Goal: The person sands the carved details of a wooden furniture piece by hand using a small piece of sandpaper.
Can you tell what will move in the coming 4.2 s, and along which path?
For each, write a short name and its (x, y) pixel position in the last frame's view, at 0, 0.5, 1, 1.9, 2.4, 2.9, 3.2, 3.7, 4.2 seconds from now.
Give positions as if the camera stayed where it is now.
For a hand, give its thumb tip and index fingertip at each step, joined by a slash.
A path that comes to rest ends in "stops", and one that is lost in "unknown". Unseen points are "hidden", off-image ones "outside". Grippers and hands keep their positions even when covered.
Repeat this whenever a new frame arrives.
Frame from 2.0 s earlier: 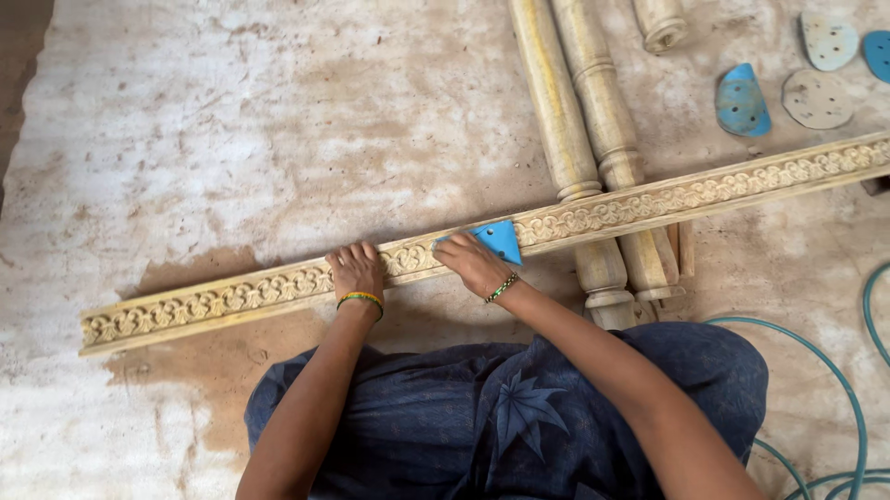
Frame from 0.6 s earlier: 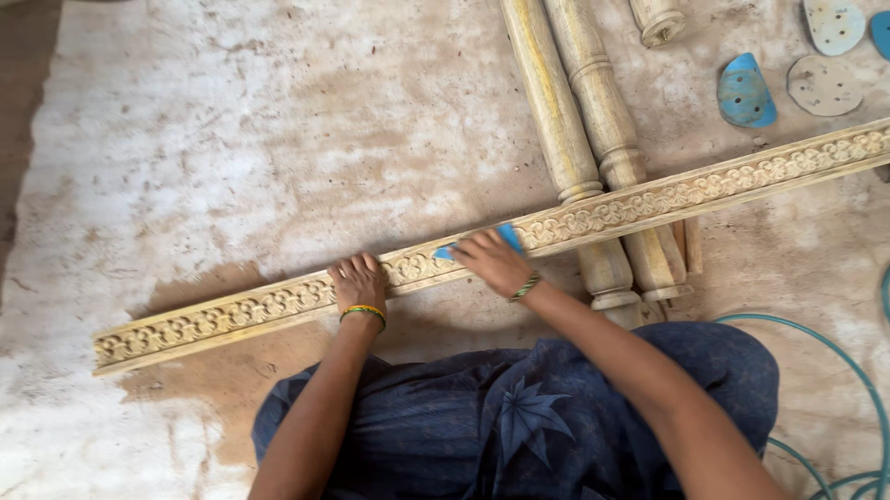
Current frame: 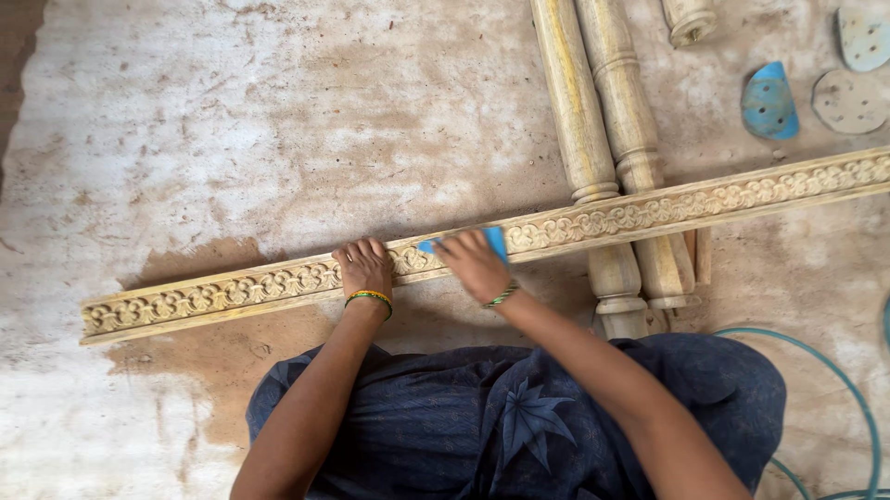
long carved wooden strip: (521, 239) (522, 229) (521, 231) (540, 226) (578, 222) (612, 212) (616, 211) (613, 202) (603, 212)
folded blue sandpaper: (476, 244) (499, 238) (526, 237) (535, 250) (543, 251) (568, 250) (567, 253) (554, 253) (554, 254)
left hand: (376, 273)/(365, 239) (383, 263)/(366, 237) (377, 274)/(365, 235) (411, 274)/(405, 243) (427, 310)/(419, 244) (493, 291)/(472, 232) (460, 312)/(451, 233) (439, 299)/(429, 237) (431, 297)/(425, 239)
right hand: (453, 253)/(431, 242) (480, 252)/(455, 243) (511, 250)/(485, 235) (509, 254)/(493, 233) (524, 265)/(503, 239) (547, 251)/(531, 223) (545, 254)/(530, 227) (532, 264)/(514, 239) (524, 249)/(524, 241)

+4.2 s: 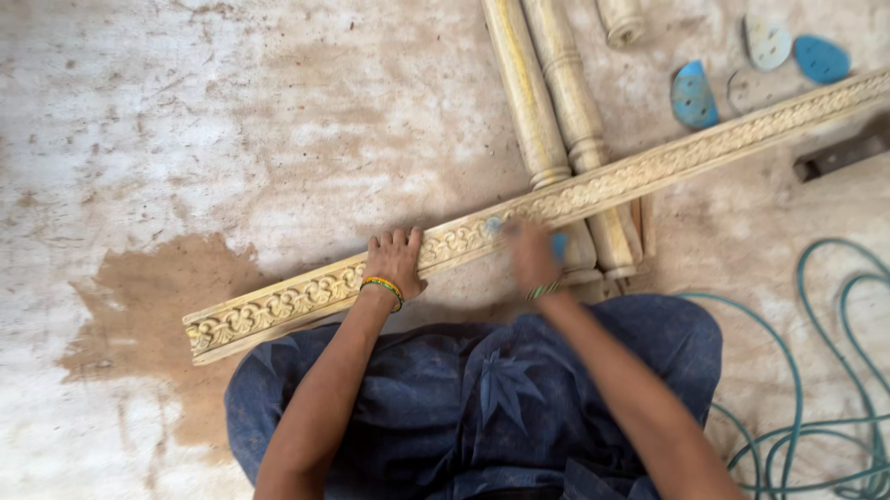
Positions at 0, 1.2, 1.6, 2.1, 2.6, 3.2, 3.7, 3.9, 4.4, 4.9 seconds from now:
folded blue sandpaper: (537, 239) (480, 268) (567, 230) (558, 222) (476, 255) (484, 259) (551, 222) (531, 235) (500, 248) (577, 215)
right hand: (509, 236)/(507, 229) (457, 284)/(439, 266) (537, 223)/(530, 208) (528, 217)/(528, 207) (460, 272)/(445, 249) (453, 260)/(451, 247) (536, 225)/(528, 200) (516, 243)/(505, 219) (485, 259)/(471, 235) (558, 207)/(561, 196)

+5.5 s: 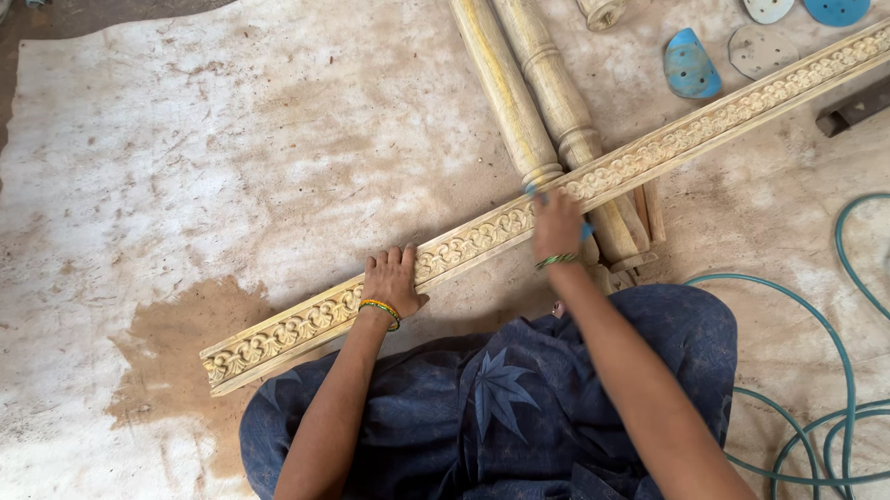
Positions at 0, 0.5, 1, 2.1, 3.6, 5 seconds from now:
folded blue sandpaper: (560, 212) (484, 262) (562, 211) (543, 224) (563, 212) (486, 240)
right hand: (539, 206)/(543, 200) (464, 271)/(455, 252) (547, 213)/(542, 191) (524, 232)/(502, 207) (533, 218)/(520, 206) (466, 265)/(453, 259)

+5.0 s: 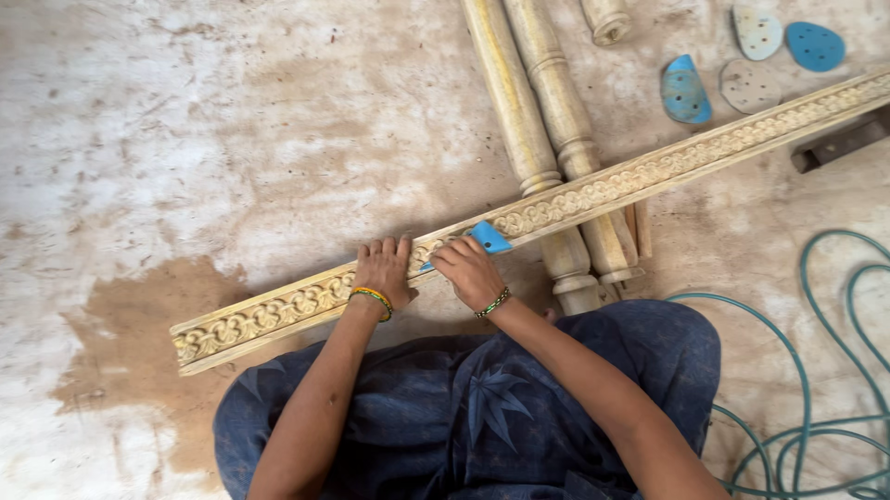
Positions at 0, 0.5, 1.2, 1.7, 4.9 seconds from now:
long carved wooden strip: (570, 203) (574, 206) (571, 206) (581, 188) (581, 203)
folded blue sandpaper: (476, 243) (527, 229) (528, 228) (586, 204) (532, 229)
right hand: (453, 268)/(440, 261) (497, 235)/(487, 227) (499, 239)/(488, 229) (547, 205)/(537, 197) (497, 237)/(483, 225)

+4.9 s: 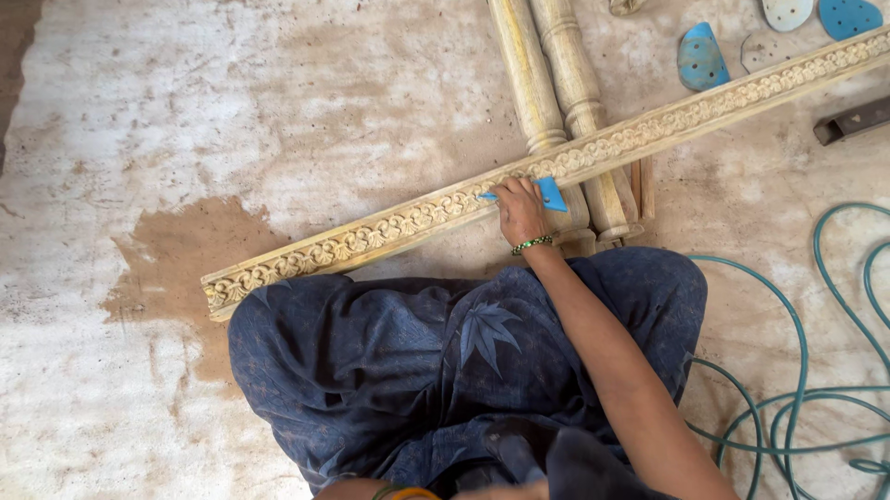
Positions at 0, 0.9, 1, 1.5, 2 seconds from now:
long carved wooden strip: (573, 161) (573, 161) (573, 161) (573, 161) (602, 161)

